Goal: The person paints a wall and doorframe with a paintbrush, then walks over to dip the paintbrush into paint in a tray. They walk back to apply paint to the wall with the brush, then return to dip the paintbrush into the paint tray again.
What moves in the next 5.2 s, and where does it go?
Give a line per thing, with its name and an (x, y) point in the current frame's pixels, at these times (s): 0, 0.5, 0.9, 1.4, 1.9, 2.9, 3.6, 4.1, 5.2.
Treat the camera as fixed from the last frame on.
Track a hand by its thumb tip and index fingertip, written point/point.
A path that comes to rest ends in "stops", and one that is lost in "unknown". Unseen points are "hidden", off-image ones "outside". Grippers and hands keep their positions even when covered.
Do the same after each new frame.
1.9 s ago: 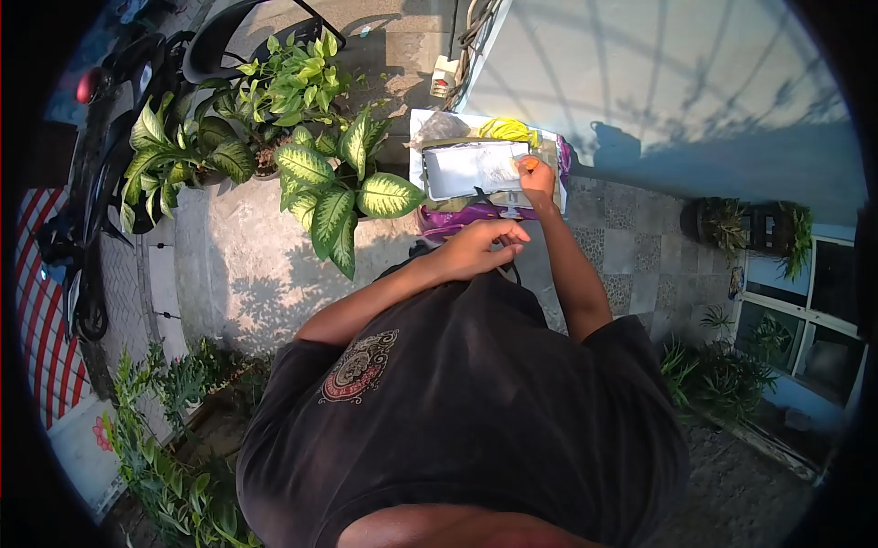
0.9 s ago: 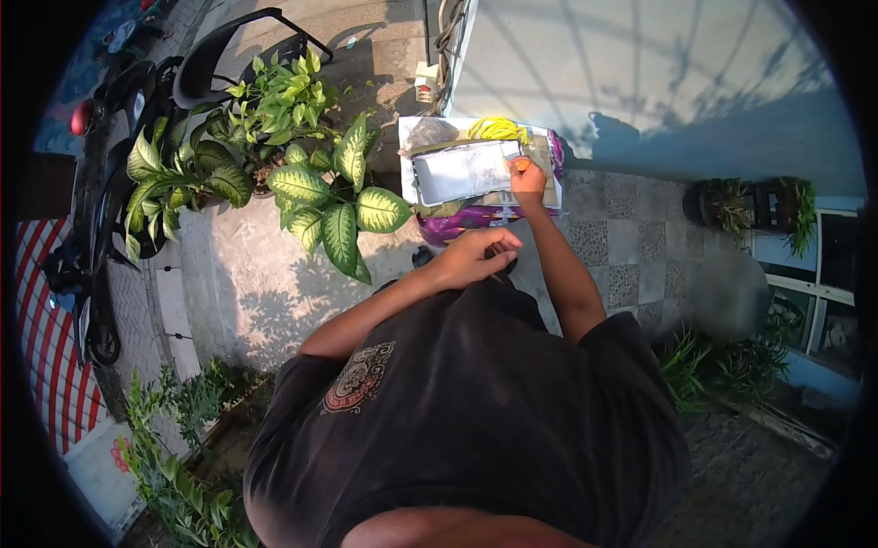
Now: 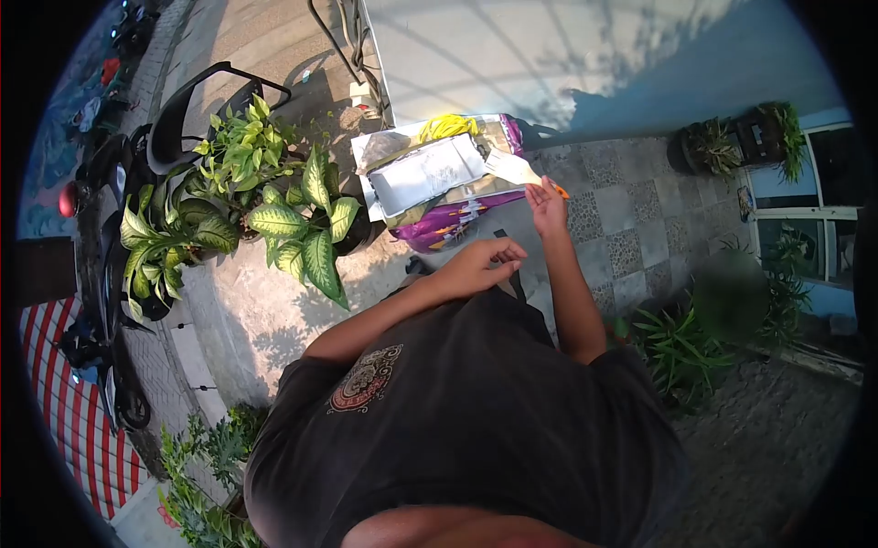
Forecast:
paintbrush with wooden orange-tipped handle: (520, 171) (632, 224) (680, 273) (688, 300) (724, 269) (770, 299) (798, 286) (811, 271) (824, 276)
left hand: (517, 265)/(523, 258) (617, 301)/(621, 295) (653, 334)/(655, 330) (667, 344)/(667, 345) (706, 281)/(705, 284) (753, 272)/(750, 276) (776, 256)/(776, 260) (789, 240)/(788, 243) (809, 247)/(807, 250)
right hand: (545, 178)/(543, 176) (649, 242)/(646, 239) (688, 294)/(686, 291) (691, 322)/(690, 319) (725, 290)/(723, 290) (769, 315)/(768, 314) (797, 298)/(797, 297) (810, 280)/(810, 279) (823, 281)/(823, 282)

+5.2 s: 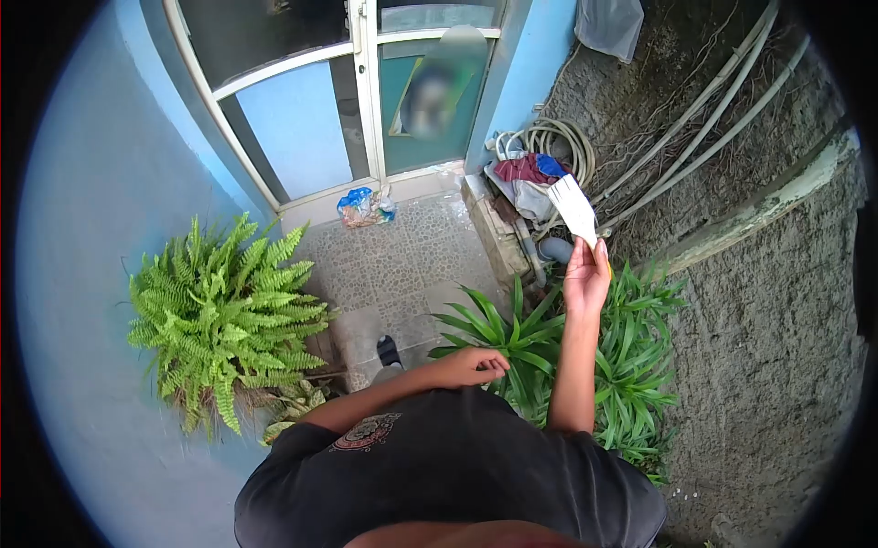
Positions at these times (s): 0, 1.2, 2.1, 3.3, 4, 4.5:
paintbrush with wooden orange-tipped handle: (579, 218) (568, 90) (533, 71) (487, 47) (490, 53) (503, 54)
left hand: (500, 374)/(507, 368) (504, 142)/(510, 145) (509, 85)/(515, 86) (485, 51)/(487, 57) (481, 50)/(484, 57) (496, 54)/(497, 61)
right hand: (602, 245)/(599, 236) (583, 103)/(581, 102) (543, 77)/(543, 78) (480, 54)/(478, 55) (493, 70)/(489, 73) (508, 80)/(504, 83)

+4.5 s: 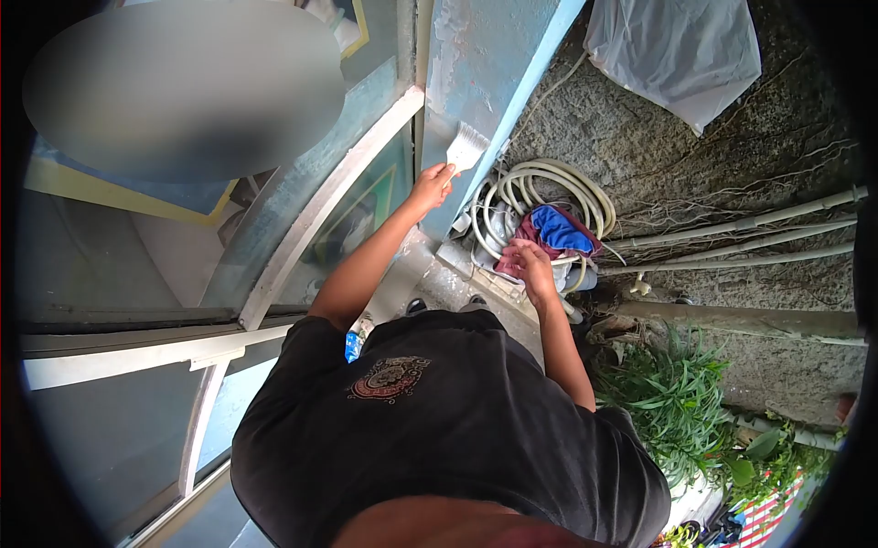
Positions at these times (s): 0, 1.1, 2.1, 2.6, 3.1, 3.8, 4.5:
paintbrush with wooden orange-tipped handle: (462, 155) (459, 97) (407, 81) (441, 181) (432, 47) (451, 41) (444, 150)
left hand: (452, 166)/(458, 177) (475, 108)/(487, 120) (420, 90)/(428, 100) (438, 190)/(442, 196) (422, 66)/(434, 70) (438, 68)/(443, 74) (443, 163)/(446, 167)
right hand: (522, 243)/(512, 242) (557, 228)/(549, 227) (543, 234)/(536, 234) (530, 244)/(522, 244) (499, 252)/(491, 252) (500, 259)/(492, 258) (510, 265)/(502, 263)

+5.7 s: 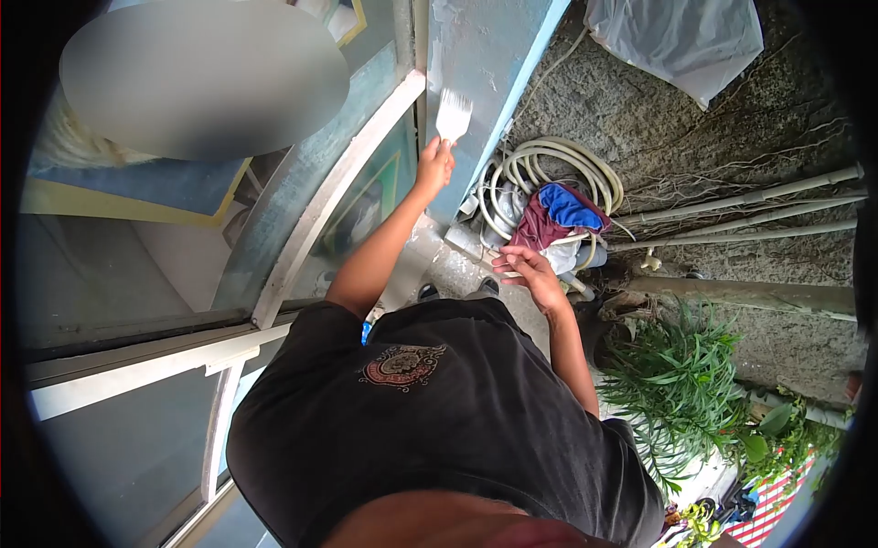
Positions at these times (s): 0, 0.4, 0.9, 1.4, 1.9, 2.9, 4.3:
paintbrush with wooden orange-tipped handle: (450, 127) (434, 136) (425, 172) (443, 128) (434, 146) (426, 130) (445, 116)
left hand: (448, 141)/(455, 148) (438, 148)/(440, 155) (431, 174)/(433, 182) (444, 145)/(444, 152) (439, 152)/(441, 159) (424, 146)/(431, 153) (441, 132)/(451, 142)

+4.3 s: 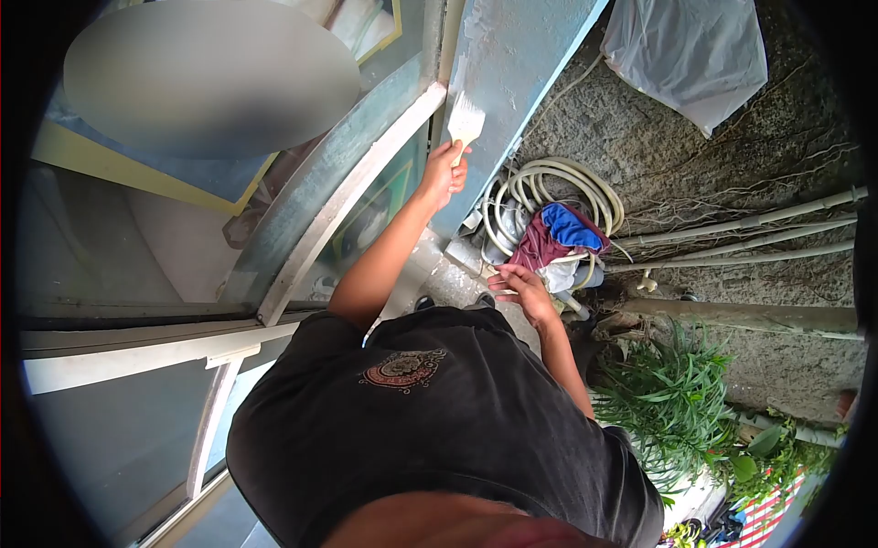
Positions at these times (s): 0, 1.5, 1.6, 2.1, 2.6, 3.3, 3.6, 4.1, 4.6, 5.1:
paintbrush with wooden orange-tipped handle: (464, 130) (445, 133) (441, 165) (452, 128) (450, 151) (446, 174) (448, 146) (471, 163) (469, 195) (468, 186)
left hand: (460, 145)/(468, 155) (444, 144)/(453, 153) (444, 163)/(451, 172) (448, 143)/(458, 150) (454, 161)/(453, 171) (448, 185)/(448, 194) (450, 161)/(448, 168) (466, 182)/(460, 186) (471, 201)/(469, 211) (467, 195)/(466, 204)

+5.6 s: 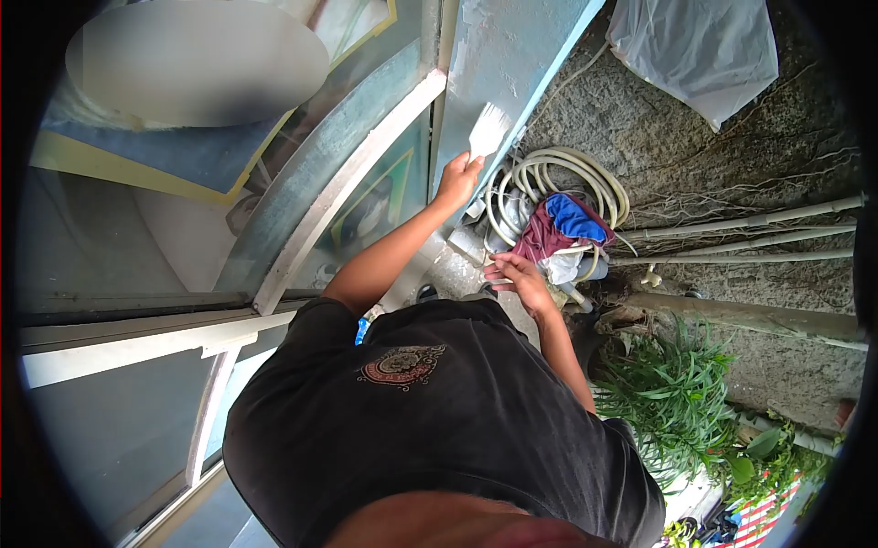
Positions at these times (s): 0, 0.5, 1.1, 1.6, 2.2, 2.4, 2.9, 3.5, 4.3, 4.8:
paintbrush with wooden orange-tipped handle: (484, 140) (484, 116) (467, 136) (479, 66) (586, 170) (603, 179) (636, 227) (669, 374) outside outside
left hand: (482, 158)/(480, 170) (482, 129)/(481, 144) (464, 142)/(467, 156) (489, 90)/(498, 105) (589, 194)/(594, 190) (607, 202)/(608, 197) (623, 271)/(631, 259) (619, 403)/(618, 406) (564, 546)/(560, 547) (603, 528)/(599, 529)
right hand: (500, 262)/(492, 258) (503, 261)/(494, 258) (497, 262)/(488, 260) (507, 247)/(497, 244) (590, 205)/(578, 194) (598, 220)/(594, 207) (626, 267)/(618, 259) (644, 399)/(644, 387) outside outside

